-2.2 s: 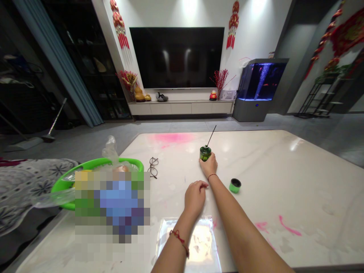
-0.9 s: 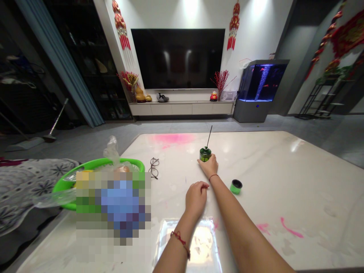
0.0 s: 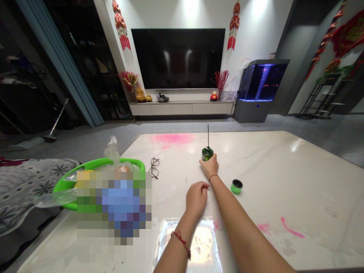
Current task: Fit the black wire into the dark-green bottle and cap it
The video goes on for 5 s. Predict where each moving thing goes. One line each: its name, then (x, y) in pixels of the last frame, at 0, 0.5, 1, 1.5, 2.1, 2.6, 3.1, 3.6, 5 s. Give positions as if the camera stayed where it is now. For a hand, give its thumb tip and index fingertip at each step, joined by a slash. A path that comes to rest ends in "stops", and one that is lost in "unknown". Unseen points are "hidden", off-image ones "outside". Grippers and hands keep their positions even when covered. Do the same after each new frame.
thin black wire: (208, 136) (208, 136) (208, 136) (207, 136) (205, 136) stops

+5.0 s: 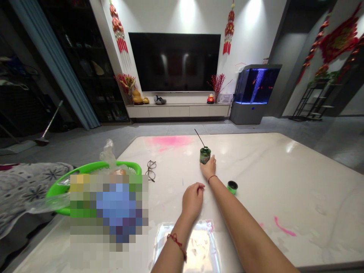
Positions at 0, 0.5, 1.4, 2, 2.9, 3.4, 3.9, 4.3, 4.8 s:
left hand: (200, 189)/(205, 186) (193, 183)/(183, 167) (196, 182)/(198, 195) (196, 182)/(199, 193) (198, 181)/(201, 191) (202, 183)/(204, 194) stops
right hand: (202, 164)/(213, 155) (219, 168)/(206, 155) (207, 149)/(208, 146) (203, 148)/(206, 146) (203, 146)/(201, 146) stops

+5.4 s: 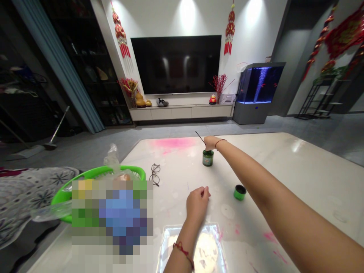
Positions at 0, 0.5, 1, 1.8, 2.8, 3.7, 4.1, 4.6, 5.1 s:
thin black wire: (202, 140) (206, 135) (220, 160) (225, 195) stops
bright green cap: (239, 193) (239, 193) (239, 193) (239, 193) (239, 193) (239, 193) (239, 193) (236, 181) (209, 145)
thin white stick: hidden hidden hidden hidden hidden (223, 160) (230, 193) stops
right hand: (206, 152)/(206, 146) (206, 140)/(206, 140) (215, 157)/(217, 158) (211, 148)/(209, 150) (207, 152)/(207, 147) (227, 152)/(227, 151) (226, 178)/(228, 176) (237, 186)/(237, 181) (207, 147)/(207, 142)

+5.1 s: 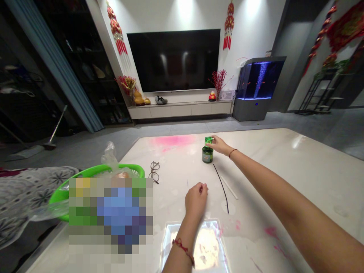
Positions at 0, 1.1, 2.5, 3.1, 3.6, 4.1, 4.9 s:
dark-green glass bottle: (208, 155) (205, 181) (204, 183) (204, 183) (204, 182) (207, 176) (201, 160)
bright green cap: (209, 142) (206, 167) (206, 173) (206, 173) (206, 166) (208, 164) (201, 149)
right hand: (206, 144)/(207, 138) (207, 186)/(203, 170) (215, 153)/(212, 152) (204, 179)/(198, 167) (204, 173)/(201, 163) (213, 178)/(204, 161) (220, 182)/(223, 173)

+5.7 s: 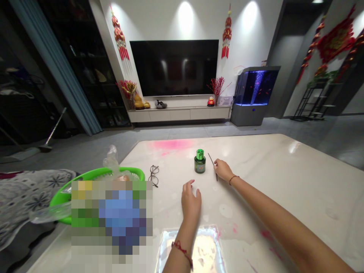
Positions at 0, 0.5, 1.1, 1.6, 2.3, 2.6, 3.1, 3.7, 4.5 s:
left hand: (196, 190)/(195, 181) (196, 189)/(195, 181) (198, 183)/(193, 198) (202, 184)/(202, 190) (188, 181)/(190, 190) (189, 183)/(190, 191) (192, 183)/(190, 192) stops
right hand: (215, 166)/(214, 164) (211, 174)/(209, 168) (220, 173)/(228, 185) (217, 177)/(221, 186) (212, 171)/(218, 178) (203, 161)/(208, 155) (195, 157)/(198, 154) (195, 160)/(198, 158) (194, 167)/(198, 158)

